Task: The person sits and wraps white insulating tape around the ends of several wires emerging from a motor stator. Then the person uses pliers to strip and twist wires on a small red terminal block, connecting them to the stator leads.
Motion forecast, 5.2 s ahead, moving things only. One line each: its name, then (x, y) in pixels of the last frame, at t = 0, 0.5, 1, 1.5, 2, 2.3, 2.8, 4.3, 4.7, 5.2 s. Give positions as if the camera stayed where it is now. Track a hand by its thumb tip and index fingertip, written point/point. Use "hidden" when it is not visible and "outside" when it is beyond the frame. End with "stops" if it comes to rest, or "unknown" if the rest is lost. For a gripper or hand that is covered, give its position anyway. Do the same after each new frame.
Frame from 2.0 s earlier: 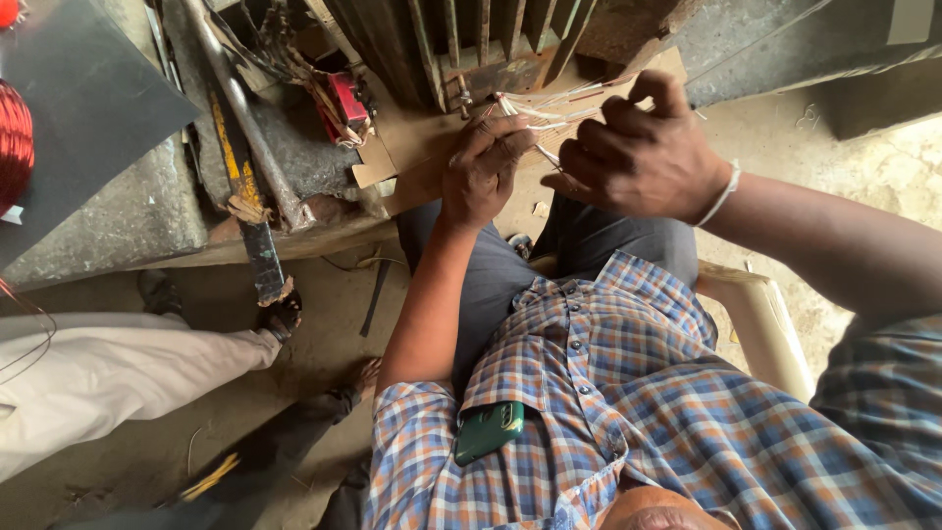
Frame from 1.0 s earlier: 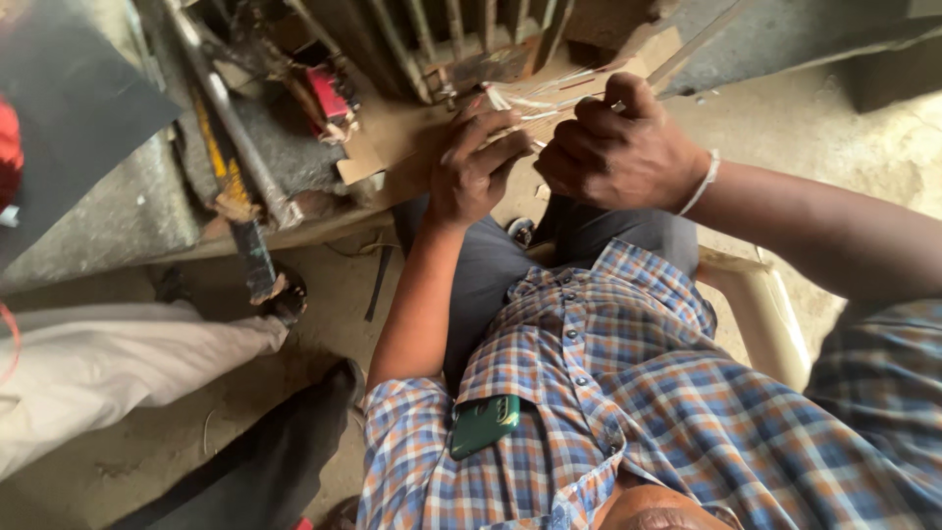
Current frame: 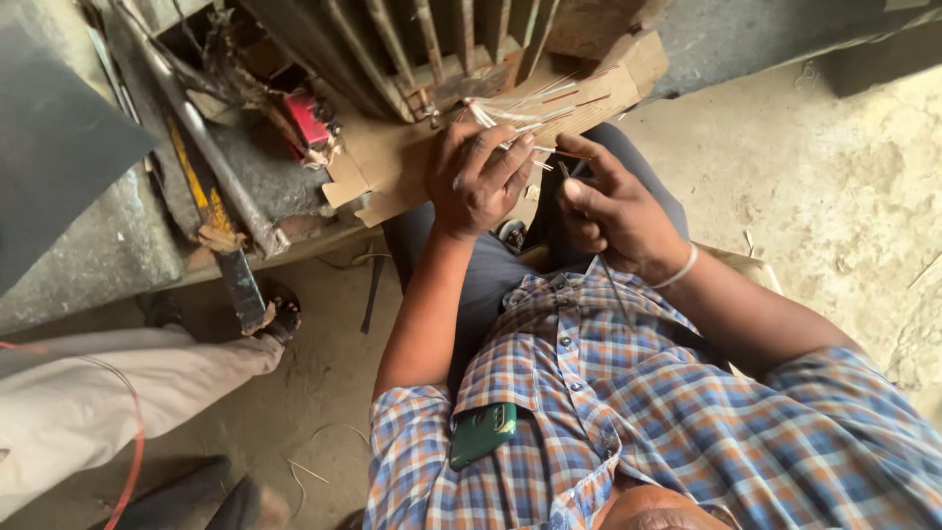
hacksaw blade with yellow tip: (601, 259) (579, 220) (557, 179) (648, 117) hidden hidden hidden hidden (574, 212) (582, 257)
left hand: (530, 150)/(528, 138) (519, 153)/(525, 142) (513, 161)/(517, 145) (537, 146)/(531, 126) (523, 155)/(514, 150) (522, 152)/(512, 147) (522, 152)/(513, 148) (509, 162)/(512, 159) (525, 150)/(527, 149) (516, 151)/(525, 145)
right hand: (573, 188)/(560, 145) (644, 146)/(636, 124) (546, 190)/(536, 168) (640, 153)/(653, 104) (599, 150)/(587, 141) (555, 162)/(549, 151) (567, 182)/(591, 185) (557, 217)/(578, 201) (567, 202)/(554, 155) (559, 183)/(542, 154)

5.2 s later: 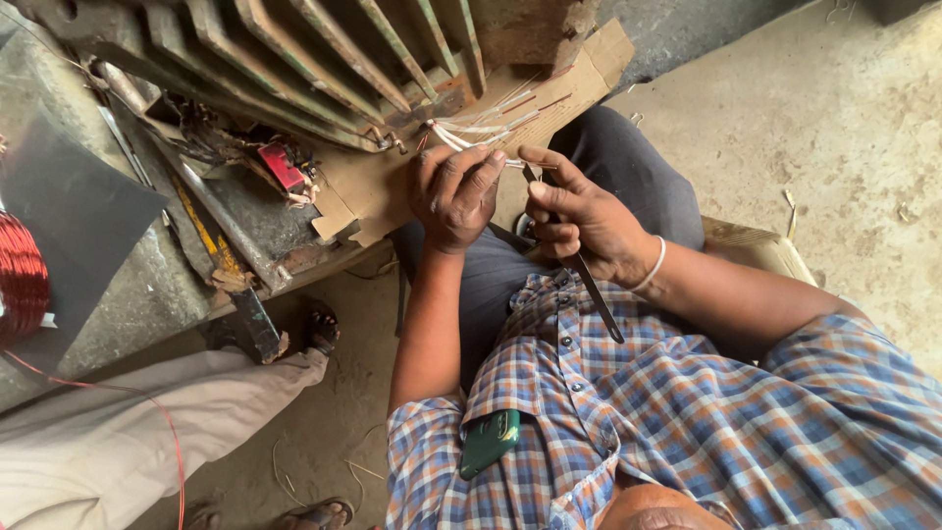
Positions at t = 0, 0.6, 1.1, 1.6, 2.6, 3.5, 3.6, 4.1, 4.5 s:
hacksaw blade with yellow tip: (575, 258) (600, 226) (565, 245) (615, 234) (587, 250) (610, 174) (613, 162) (563, 246) (605, 205)
left hand: (494, 161)/(500, 154) (495, 169)/(494, 162) (489, 156)/(484, 153) (494, 144)/(490, 135) (496, 143)/(494, 139) (478, 147)/(485, 148) (480, 149)/(486, 151) (483, 145)/(483, 143) (492, 146)/(490, 146)
right hand: (540, 188)/(523, 158) (581, 196)/(563, 165) (509, 191)/(497, 162) (558, 183)/(542, 127) (548, 154)/(532, 130) (523, 189)/(518, 176) (564, 173)/(556, 149) (506, 181)/(494, 154) (584, 172)/(572, 134)

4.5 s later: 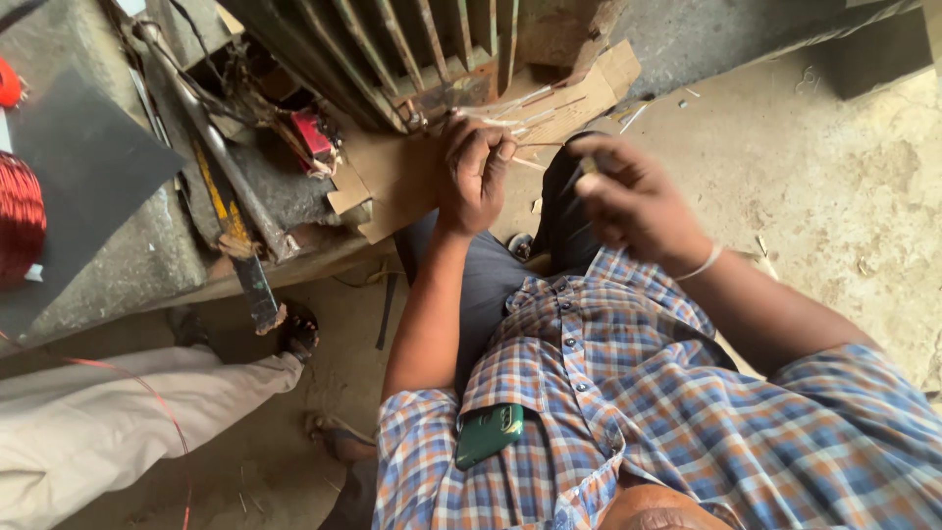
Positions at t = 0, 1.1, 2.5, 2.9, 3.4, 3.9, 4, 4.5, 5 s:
hacksaw blade with yellow tip: (611, 206) (664, 144) (621, 127) (682, 126) (639, 192) (605, 244) (637, 237) (596, 236) (628, 256)
left hand: (510, 142)/(506, 143) (505, 167)/(514, 164) (511, 166)/(510, 167) (517, 167)/(520, 151) (530, 152)/(520, 148) (526, 151)/(522, 143) (523, 152)/(519, 145) stops
right hand: (593, 172)/(584, 139) (584, 170)/(585, 158) (515, 186)/(541, 171) (578, 190)/(604, 173) (563, 188)/(541, 156) (576, 151)/(561, 139) (612, 133)/(598, 125) (559, 152)/(539, 146) (585, 170)/(558, 162)

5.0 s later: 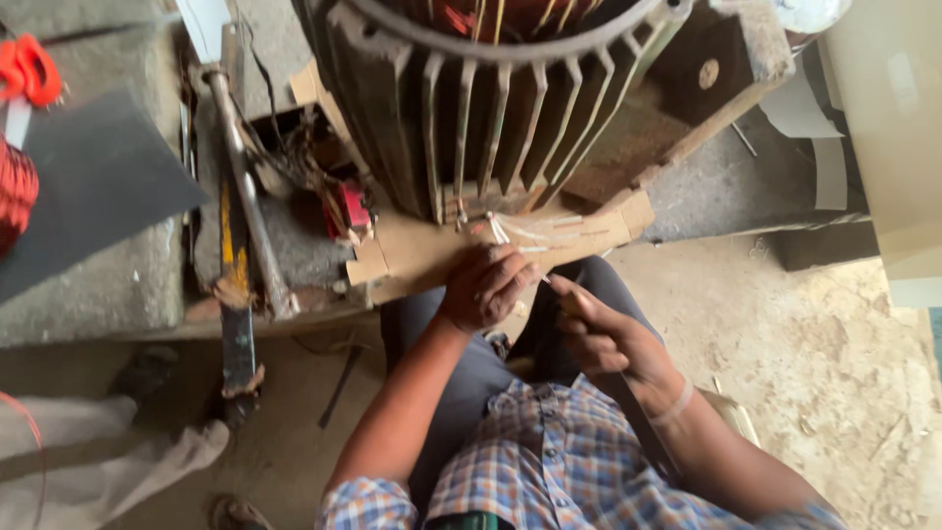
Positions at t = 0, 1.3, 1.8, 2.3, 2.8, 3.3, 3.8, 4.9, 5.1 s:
hacksaw blade with yellow tip: (621, 390) hidden (616, 290) (581, 362) (631, 285) (612, 254) (595, 228) hidden hidden
left hand: (529, 274)/(532, 268) (528, 283)/(527, 277) (525, 282)/(532, 279) (525, 273)/(522, 270) (528, 279)/(525, 275) (526, 281)/(522, 276) (528, 283)/(523, 279) (521, 291)/(521, 286) (522, 294)/(522, 288)
right hand: (589, 299)/(565, 286) (550, 293)/(561, 279) (603, 306)/(602, 266) (534, 301)/(530, 278) (624, 300)/(614, 278) (565, 287)/(565, 268) (570, 296)/(564, 297) (542, 313)/(545, 291) (579, 358)/(587, 331)

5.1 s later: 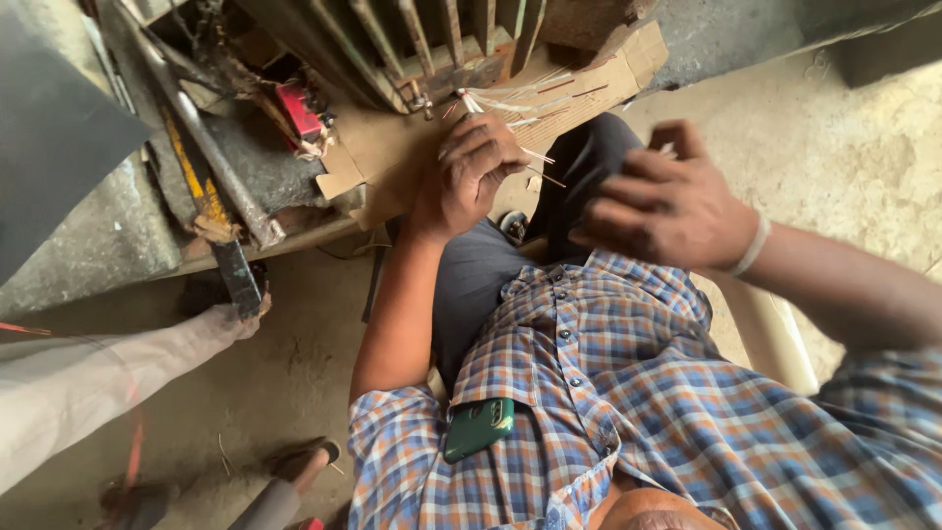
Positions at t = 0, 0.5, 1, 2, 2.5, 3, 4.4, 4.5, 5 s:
hacksaw blade with yellow tip: hidden (568, 186) (572, 203) (581, 235) (592, 258) (640, 218) hidden hidden (720, 17)
bunch of white-sleeved stator lead wires: (495, 113) (487, 114) (488, 111) (482, 109) (483, 116) (483, 119) (469, 119) (474, 116) (482, 127)
left hand: (516, 165)/(515, 159) (502, 158)/(510, 159) (501, 150)/(502, 142) (506, 138)/(502, 133) (504, 150)/(517, 141) (509, 156)/(518, 149) (473, 185)/(485, 172) (490, 191)/(494, 171) (287, 102)/(227, 92)
right hand: (584, 225)/(591, 194) (536, 198)/(532, 159) (591, 188)/(586, 162) (527, 166)/(513, 136) (563, 193)/(547, 150) (623, 166)/(611, 150) (672, 59)/(691, 45) (672, 51)/(688, 40) (592, 195)/(596, 185)

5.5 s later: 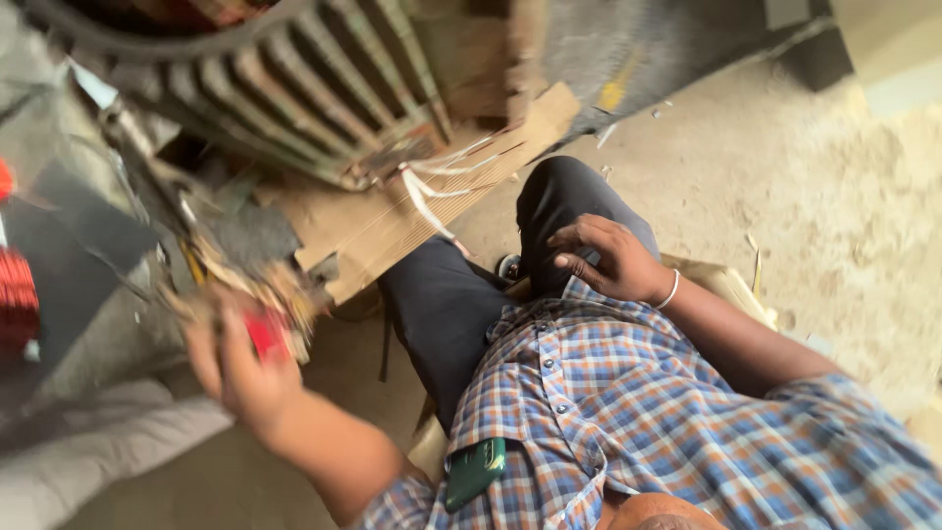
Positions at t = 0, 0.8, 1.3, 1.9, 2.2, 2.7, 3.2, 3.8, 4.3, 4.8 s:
red terminal block with wires: (268, 333) (598, 231) (659, 196) (692, 188) (707, 188) (713, 191) (690, 213) (625, 212) (560, 255) (508, 261)
left hand: (248, 320)/(212, 294) (542, 200)/(542, 197) (568, 175)/(545, 157) (589, 201)/(602, 185) (652, 234)/(660, 198) (660, 216)/(650, 207) (646, 246)/(635, 239) (587, 240)/(579, 235) (548, 268)/(553, 242) (533, 248)/(524, 226)
right hand: (557, 264)/(553, 240) (662, 169)/(636, 196) (699, 185)/(685, 190) (732, 167)/(702, 150) (745, 164)/(723, 158) (751, 169)/(733, 174) (740, 173)/(704, 184) (680, 183)/(657, 188) (603, 235)/(595, 230) (722, 307)/(738, 301)

